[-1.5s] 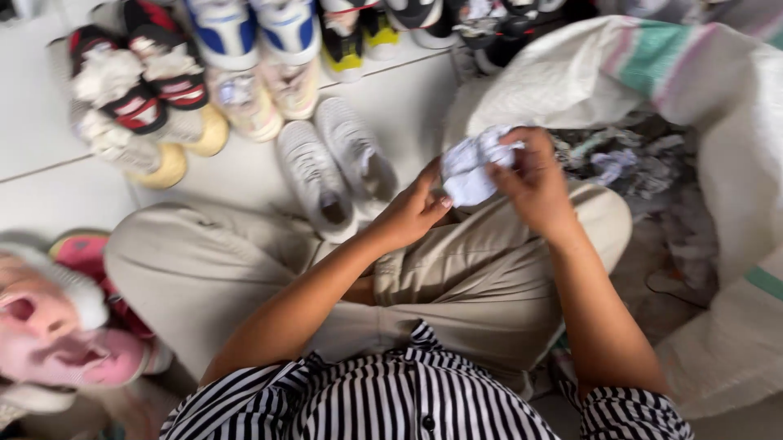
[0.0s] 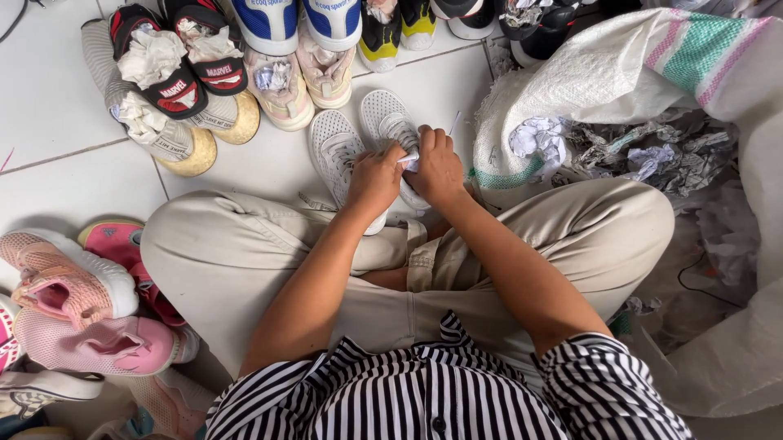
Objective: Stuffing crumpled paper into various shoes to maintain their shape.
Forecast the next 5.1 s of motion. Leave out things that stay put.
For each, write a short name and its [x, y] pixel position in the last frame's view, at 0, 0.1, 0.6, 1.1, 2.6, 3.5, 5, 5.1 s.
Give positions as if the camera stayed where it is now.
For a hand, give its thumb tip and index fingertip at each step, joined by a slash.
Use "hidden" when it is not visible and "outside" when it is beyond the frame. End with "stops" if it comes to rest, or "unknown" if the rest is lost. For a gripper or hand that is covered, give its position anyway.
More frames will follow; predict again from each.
crumpled white paper wad: [410, 160] [409, 157] [407, 157] [409, 151] [421, 178] [403, 158] hidden hidden
crumpled white paper wad: [538, 139] [538, 139] [538, 139] [538, 139] [538, 139] [538, 139] [412, 181] [413, 179]
left hand: [402, 162]/[402, 156] [403, 161]/[402, 155] [400, 164]/[401, 155] [404, 169]/[405, 135] [410, 180]/[408, 154] [384, 159]/[385, 151] [409, 183]/[400, 144] [409, 183]/[398, 142]
right hand: [404, 175]/[424, 132] [405, 173]/[421, 133] [416, 169]/[418, 137] [409, 158]/[416, 138] [432, 176]/[428, 154] [420, 191]/[399, 169] [422, 170]/[434, 157] [422, 169]/[432, 157]

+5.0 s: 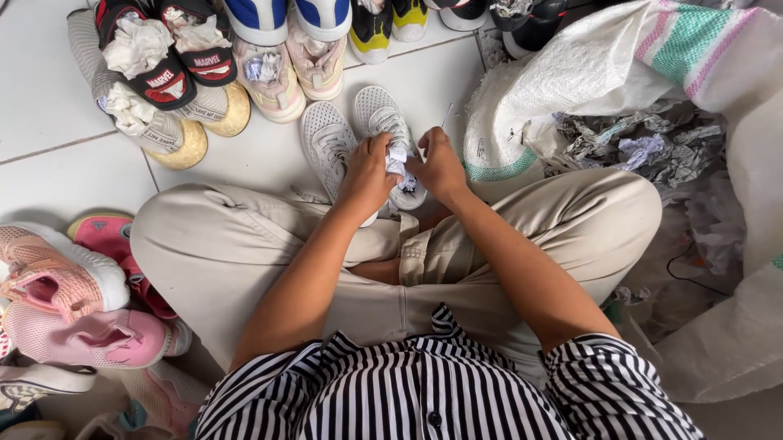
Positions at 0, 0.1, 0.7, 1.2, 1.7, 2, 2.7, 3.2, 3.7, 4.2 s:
crumpled pale lavender paper: [640, 150] [640, 150] [640, 150] [640, 150] [640, 146] [640, 143] [403, 168] stops
left hand: [399, 175]/[389, 136] [399, 175]/[387, 133] [394, 170]/[389, 141] [392, 169]/[394, 141] [481, 169]/[488, 166] [475, 166]/[484, 152] [394, 160]/[403, 156] [394, 176]/[394, 170] [394, 186]/[390, 179] [388, 191]/[392, 181]
right hand: [412, 162]/[423, 149] [412, 161]/[422, 149] [408, 168]/[424, 151] [450, 174]/[449, 158] [625, 158]/[628, 146] [662, 133]/[660, 135] [391, 192]/[402, 159] [413, 177]/[424, 159] [411, 190]/[412, 187] [419, 200]/[406, 183]

